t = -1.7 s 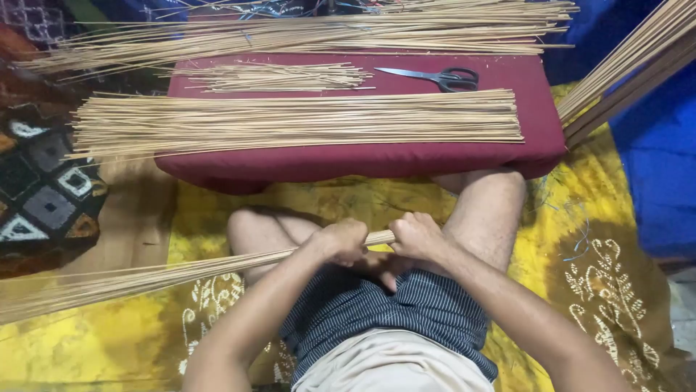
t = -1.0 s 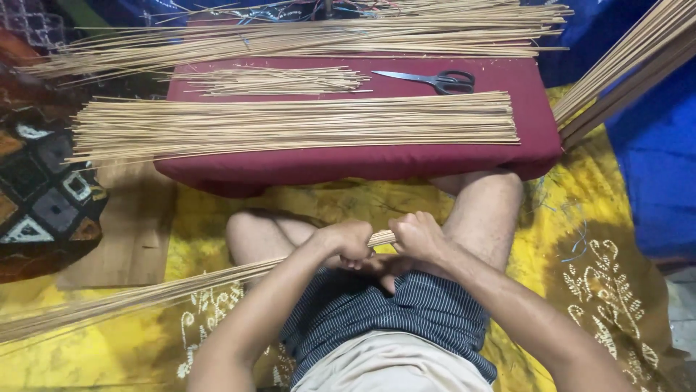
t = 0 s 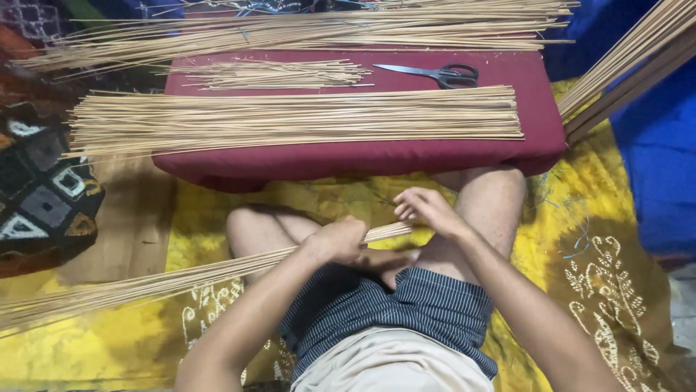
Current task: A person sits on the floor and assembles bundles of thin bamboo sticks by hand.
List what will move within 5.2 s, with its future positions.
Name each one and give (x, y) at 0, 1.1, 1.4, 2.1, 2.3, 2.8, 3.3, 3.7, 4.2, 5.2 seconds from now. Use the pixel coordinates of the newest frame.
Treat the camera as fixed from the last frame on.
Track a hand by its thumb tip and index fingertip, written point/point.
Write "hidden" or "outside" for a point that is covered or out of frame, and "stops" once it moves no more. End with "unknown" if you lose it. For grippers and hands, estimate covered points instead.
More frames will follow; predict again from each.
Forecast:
bundle of long thin bamboo sticks: (207, 274) (211, 258) (203, 265) (205, 252) (204, 246) (204, 248) (205, 264) (204, 258) (209, 282) (205, 263)
left hand: (359, 254)/(360, 249) (391, 263)/(375, 246) (351, 248)/(350, 244) (353, 246)/(355, 245) (353, 243)/(356, 240) (363, 254)/(352, 248) (366, 255)/(349, 264) (367, 254)/(363, 245) (366, 259)/(352, 270) (368, 254)/(363, 244)
right hand: (405, 192)/(393, 203) (410, 173)/(371, 202) (453, 162)/(405, 178) (380, 260)/(394, 242) (384, 253)/(397, 247) (387, 240)/(396, 242) (388, 251)/(399, 244) (387, 245)/(397, 246) (386, 249)/(393, 244) (392, 249)/(402, 243)

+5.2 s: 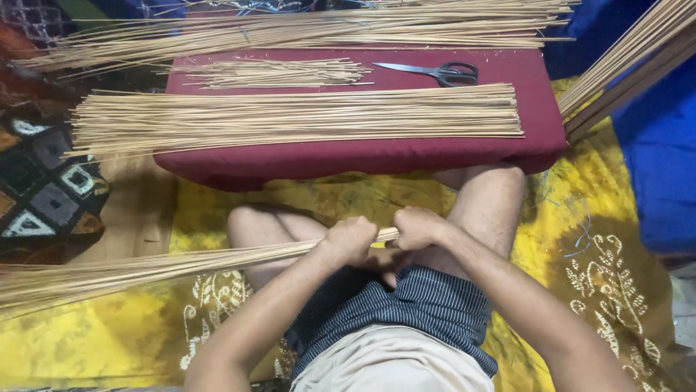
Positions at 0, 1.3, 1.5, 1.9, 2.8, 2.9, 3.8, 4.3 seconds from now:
bundle of long thin bamboo sticks: (207, 261) (215, 269) (215, 270) (213, 261) (216, 260) (218, 260) (193, 284) (191, 284)
left hand: (369, 253)/(364, 243) (367, 258)/(363, 243) (357, 250)/(360, 238) (364, 255)/(362, 231) (358, 242)/(359, 243) (369, 245)/(369, 245) (335, 242)/(335, 242) (334, 244)/(335, 243)
right hand: (393, 248)/(403, 242) (409, 181)/(380, 208) (384, 223)/(384, 211) (391, 234)/(401, 233) (433, 159)/(396, 181) (407, 172)/(373, 200) (414, 134)/(414, 131) (421, 130)/(419, 131)

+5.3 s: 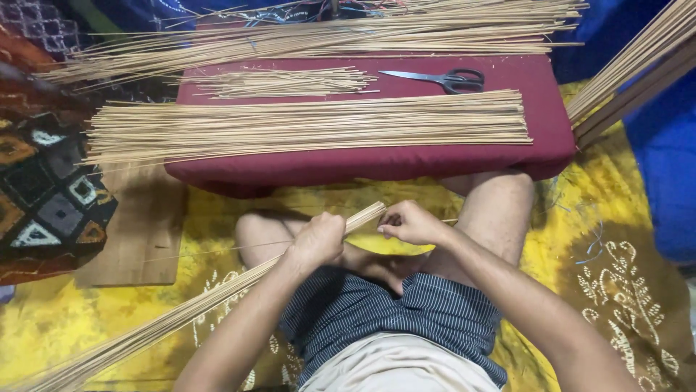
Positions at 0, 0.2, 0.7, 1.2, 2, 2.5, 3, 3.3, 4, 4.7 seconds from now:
bundle of long thin bamboo sticks: (217, 295) (212, 292) (189, 297) (315, 266) (324, 270) (322, 279) (225, 318) (209, 277) (224, 297) (222, 298)
single thin bamboo stick: (256, 245) (234, 254) (294, 296) (315, 302) (319, 300) hidden hidden hidden hidden hidden
left hand: (332, 238)/(338, 240) (326, 238)/(327, 237) (326, 268)/(319, 273) (380, 224)/(370, 235) (392, 237)/(373, 242) (391, 235)/(377, 241) (393, 257)/(372, 256) (389, 265)/(376, 254) (388, 260)/(378, 262) (386, 257)/(372, 260)
right hand: (380, 231)/(379, 230) (394, 226)/(391, 225) (403, 202)/(408, 191) (397, 211)/(406, 200) (395, 213)/(405, 203) (395, 211)/(406, 202) (395, 250)/(392, 212) (397, 261)/(408, 256) (402, 232)/(404, 226) (403, 231)/(407, 227)

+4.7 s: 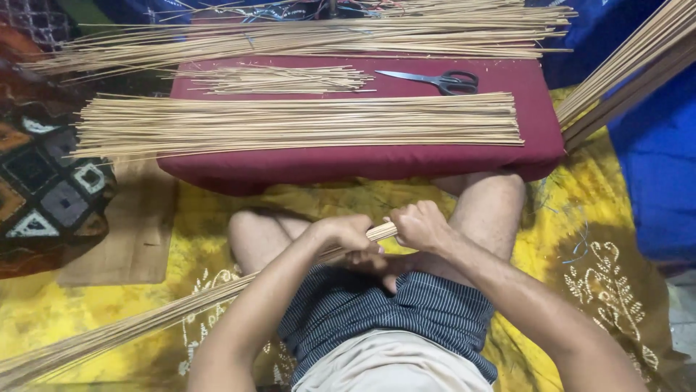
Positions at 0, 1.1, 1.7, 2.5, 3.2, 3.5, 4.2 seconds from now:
bundle of long thin bamboo sticks: (215, 295) (215, 283) (212, 282) (203, 294) (202, 295) (201, 296) (212, 298)
single thin bamboo stick: hidden hidden hidden hidden hidden (301, 157) (250, 256)
left hand: (381, 254)/(367, 257) (368, 253)/(364, 253) (363, 260)/(354, 250) (336, 250)/(336, 250) (337, 249)/(336, 248) (338, 249)/(336, 248) (337, 240)/(332, 231)
right hand: (398, 230)/(402, 225) (387, 243)/(387, 229) (431, 165)/(398, 185) (417, 150)/(416, 142) (414, 136)/(413, 135) (411, 138)/(407, 141) (378, 225)/(376, 226)

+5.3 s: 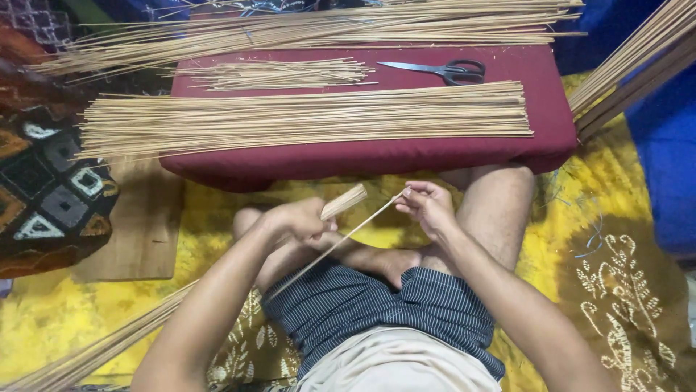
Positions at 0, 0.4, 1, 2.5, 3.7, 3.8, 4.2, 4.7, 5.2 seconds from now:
bundle of long thin bamboo sticks: (185, 296) (306, 272) (310, 278) (221, 284) (223, 290) (221, 288) (218, 283) (224, 276) (216, 274)
single thin bamboo stick: (291, 280) (311, 286) (315, 292) hidden hidden hidden hidden hidden hidden
left hand: (334, 227)/(323, 239) (380, 216)/(366, 227) (389, 235)/(372, 236) (385, 254)/(374, 244) (381, 254)/(371, 247) (374, 253)/(368, 248) (369, 257)/(360, 249) (406, 274)/(382, 256) (371, 258)/(360, 252)
right hand: (405, 191)/(408, 185) (392, 203)/(396, 194) (394, 205)/(399, 198) (398, 248)/(404, 241) (402, 232)/(409, 231) (400, 231)/(406, 229) (436, 161)/(398, 181) (409, 179)/(375, 208) (417, 172)/(387, 199)

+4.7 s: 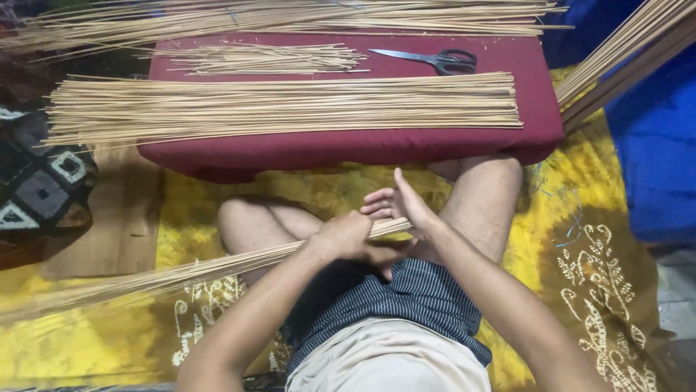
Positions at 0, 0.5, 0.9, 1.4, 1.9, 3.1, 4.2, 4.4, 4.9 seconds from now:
bundle of long thin bamboo sticks: (209, 269) (200, 267) (197, 253) (203, 277) (198, 258) (199, 272) (207, 286) (209, 285) (200, 257)
left hand: (396, 264)/(372, 246) (360, 249)/(349, 243) (360, 253)/(352, 232) (363, 247)/(355, 246) (371, 249)/(362, 241) (382, 248)/(361, 237) (375, 251)/(367, 254) (371, 246)/(358, 255) (374, 247)/(360, 227)
right hand: (398, 169)/(364, 199) (407, 162)/(376, 189) (380, 240)/(393, 235) (395, 222)/(397, 217) (387, 246)/(400, 241) (387, 232)/(396, 228) (388, 230)/(393, 223) (386, 228)/(389, 220) (386, 226)/(396, 226)

